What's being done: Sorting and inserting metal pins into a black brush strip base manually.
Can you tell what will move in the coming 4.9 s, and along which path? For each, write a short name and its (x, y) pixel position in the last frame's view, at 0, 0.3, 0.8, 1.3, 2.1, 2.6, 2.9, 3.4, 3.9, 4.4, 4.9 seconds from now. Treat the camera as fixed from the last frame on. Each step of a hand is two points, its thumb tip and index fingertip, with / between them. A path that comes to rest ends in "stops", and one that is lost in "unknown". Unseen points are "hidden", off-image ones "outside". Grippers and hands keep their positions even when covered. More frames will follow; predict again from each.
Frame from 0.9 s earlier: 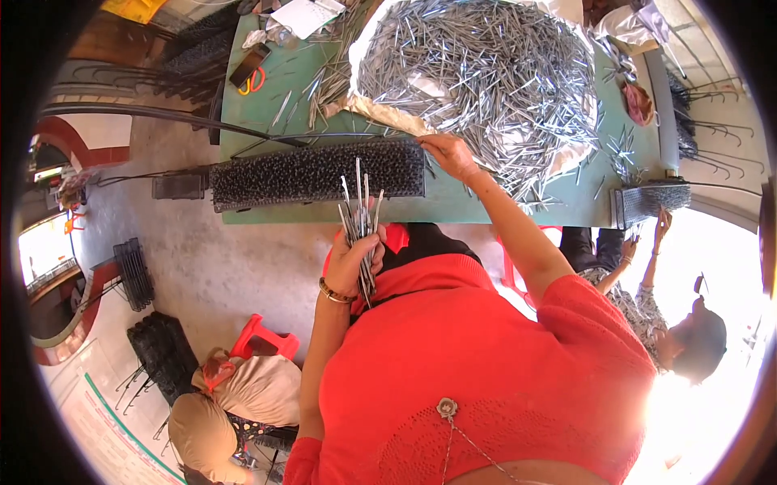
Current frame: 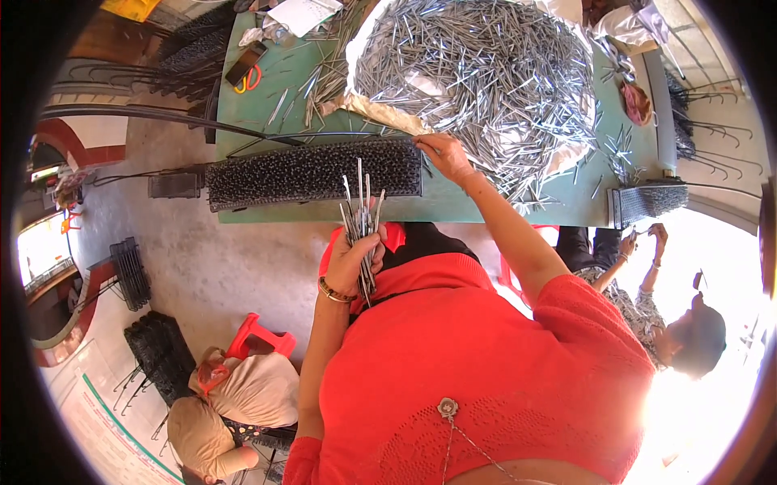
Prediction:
bundle of metal pins: hidden hidden (368, 232) (384, 236) (378, 240) (377, 240) (384, 238) (381, 238) (373, 236) (364, 226) (373, 221)
single metal pin: hidden hidden (386, 208) (436, 159) hidden hidden hidden hidden hidden hidden hidden
single metal pin: hidden hidden hidden hidden (392, 205) (389, 202) (404, 196) (429, 156) hidden hidden hidden
single metal pin: hidden hidden hidden hidden hidden hidden hidden (406, 200) (395, 198) (387, 184) (396, 188)
right hand: (420, 147)/(418, 141) (418, 150)/(415, 141) (413, 147)/(411, 140) (449, 144)/(445, 140) (416, 150)/(414, 142) (404, 173)/(401, 173) (408, 187)/(402, 192) (431, 141)/(434, 130) (419, 156)/(418, 148) (417, 158)/(418, 153) (413, 163)/(407, 165)

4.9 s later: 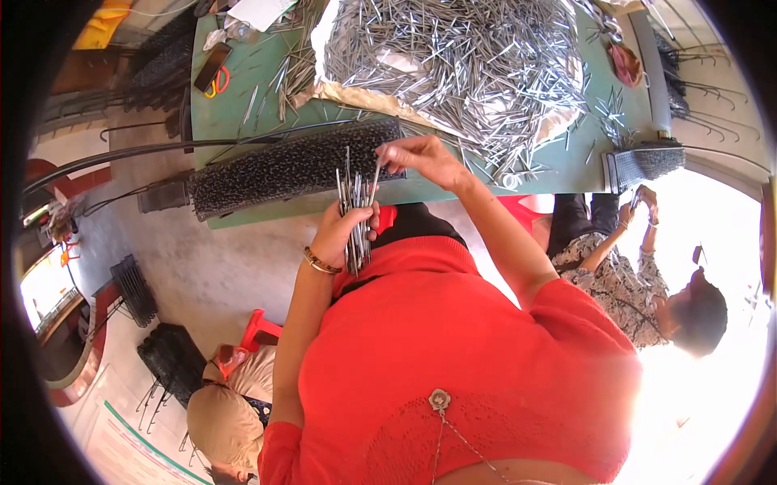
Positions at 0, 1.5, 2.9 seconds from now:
bundle of metal pins: (356, 215) (345, 235) (327, 112)
left hand: (369, 209)/(376, 191) (358, 226)/(359, 206) (336, 96)/(332, 94)
right hand: (390, 148)/(386, 150) (406, 151)/(408, 143) (441, 183)/(440, 179)

